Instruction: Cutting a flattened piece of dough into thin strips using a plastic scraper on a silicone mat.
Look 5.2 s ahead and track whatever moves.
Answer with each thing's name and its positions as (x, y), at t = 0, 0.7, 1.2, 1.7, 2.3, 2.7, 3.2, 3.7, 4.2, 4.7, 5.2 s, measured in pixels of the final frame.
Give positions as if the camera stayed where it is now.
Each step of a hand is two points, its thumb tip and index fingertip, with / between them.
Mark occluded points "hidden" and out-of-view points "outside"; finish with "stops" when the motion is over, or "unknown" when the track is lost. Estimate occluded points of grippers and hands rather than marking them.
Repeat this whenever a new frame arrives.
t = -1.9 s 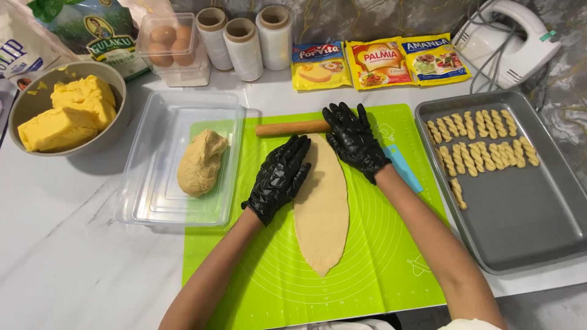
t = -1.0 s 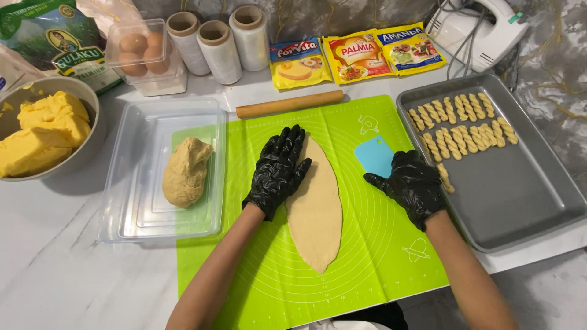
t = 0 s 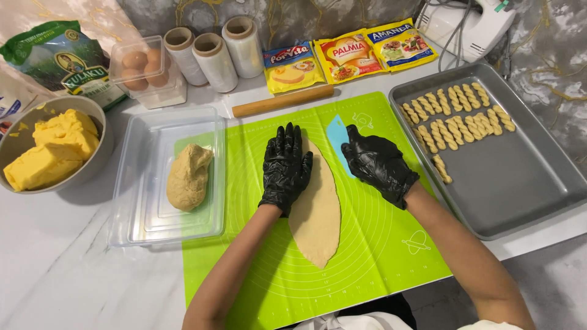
light blue plastic dough scraper: (342, 146) (311, 139) (307, 138) (305, 136) (294, 117) (308, 116) (311, 149) (316, 167) (319, 172) (306, 142) (310, 158)
right hand: (346, 155)/(350, 125) (320, 154)/(323, 117) (322, 152)/(326, 121) (316, 160)/(319, 133) (313, 132)/(305, 104) (322, 130)/(325, 97) (327, 164)/(331, 134) (334, 185)/(338, 150) (337, 197)/(342, 163) (329, 166)/(327, 139) (334, 174)/(334, 144)

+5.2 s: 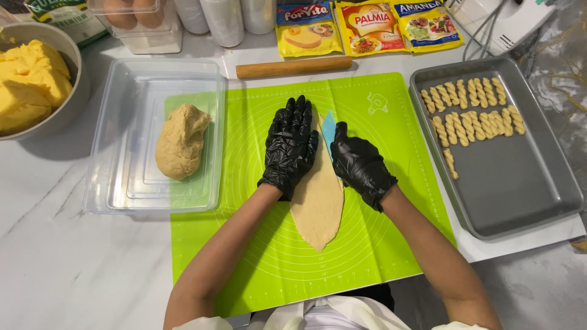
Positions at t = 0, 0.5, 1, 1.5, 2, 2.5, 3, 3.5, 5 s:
light blue plastic dough scraper: (330, 139) (343, 175) (342, 171) (379, 181) (362, 144) (338, 128) (321, 112) (320, 108) (315, 104)
left hand: (314, 135)/(309, 107) (313, 135)/(310, 106) (312, 135)/(309, 106) (303, 122)/(302, 96) (310, 136)/(307, 108) (304, 136)/(305, 108) (302, 132)/(298, 105) (308, 135)/(300, 105) (313, 133)/(302, 104)
right hand: (342, 158)/(348, 125) (356, 204)/(363, 169) (352, 196)/(363, 164) (380, 193)/(404, 166) (367, 152)/(382, 120) (341, 129)/(352, 106) (323, 113)/(332, 89) (320, 119)/(328, 92) (319, 121)/(322, 95)

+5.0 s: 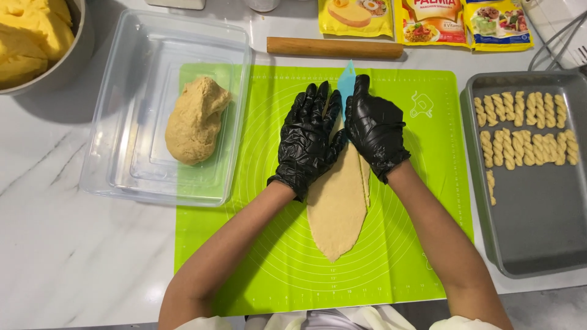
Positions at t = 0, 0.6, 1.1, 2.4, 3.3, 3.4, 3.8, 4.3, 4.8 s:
light blue plastic dough scraper: (348, 93) (366, 83) (356, 116) (358, 186) (362, 207) (361, 199) (347, 131) (390, 126) (349, 108)
left hand: (346, 134)/(339, 98) (345, 134)/(340, 96) (341, 131)/(337, 96) (340, 133)/(337, 95) (339, 132)/(337, 95) (339, 133)/(337, 96) (339, 131)/(335, 96) (326, 125)/(329, 91) (332, 130)/(330, 96)
right hand: (347, 113)/(358, 86) (366, 98)/(386, 60) (358, 127)/(375, 88) (361, 209)/(374, 174) (365, 238)/(378, 212) (366, 223)/(380, 199) (357, 157)/(362, 132) (389, 135)/(421, 110) (347, 121)/(361, 100)

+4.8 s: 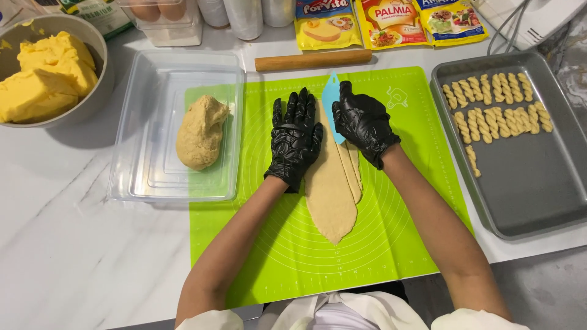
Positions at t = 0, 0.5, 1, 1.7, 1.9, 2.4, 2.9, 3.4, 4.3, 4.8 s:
light blue plastic dough scraper: (334, 108) (328, 97) (321, 95) (325, 112) (327, 120) (334, 140) (338, 158) (344, 181) (349, 196) (359, 221)
right hand: (334, 119)/(343, 100) (327, 110)/(334, 79) (318, 93)/(325, 65) (322, 112)/(330, 86) (325, 120)/(333, 94) (337, 139)/(345, 114) (344, 161)/(353, 137) (354, 186)/(365, 164) (353, 212)/(363, 192) (364, 233)/(375, 213)

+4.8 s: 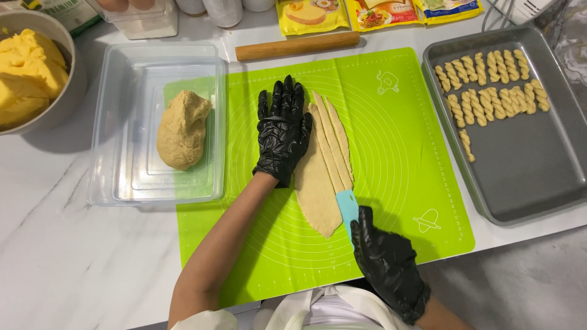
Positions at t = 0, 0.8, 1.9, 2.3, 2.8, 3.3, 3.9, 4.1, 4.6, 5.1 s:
light blue plastic dough scraper: (349, 215) (410, 194) (401, 187) (398, 191) (403, 195) (385, 170) (354, 138) (331, 115) (305, 94) (302, 89)
left hand: (306, 115)/(300, 85) (310, 103)/(307, 85) (303, 86)/(306, 72) (314, 93)/(315, 87) (313, 83)/(309, 73) (301, 109)/(302, 84) (301, 126)/(301, 98) (302, 125)/(301, 96) (298, 126)/(293, 99) (302, 127)/(295, 97)
right hand: (356, 227)/(365, 208) (413, 200)/(432, 183) (417, 195)/(408, 183) (414, 196)/(404, 187) (418, 199)/(409, 190) (408, 174)/(393, 163) (358, 149)/(367, 114) (331, 131)/(347, 89) (308, 107)/(310, 76) (304, 94)/(307, 63)

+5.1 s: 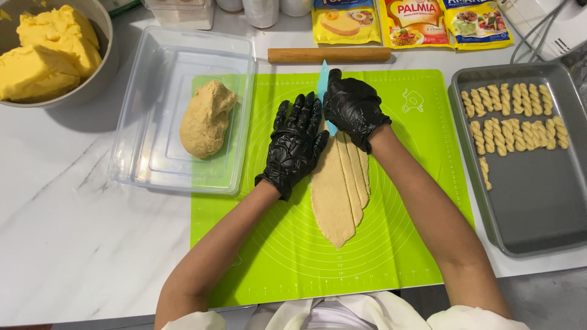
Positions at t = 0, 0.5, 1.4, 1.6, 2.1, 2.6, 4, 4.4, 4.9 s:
light blue plastic dough scraper: (326, 96) (323, 100) (327, 81) (327, 80) (329, 107) (334, 135) (347, 196) (345, 203) (339, 154)
right hand: (327, 101)/(335, 72) (325, 98)/(338, 71) (330, 97)/(335, 72) (335, 87)/(337, 62) (348, 99)/(352, 73) (355, 122)/(359, 97) (362, 207)/(368, 186) (349, 220)/(357, 203) (342, 170)/(349, 149)

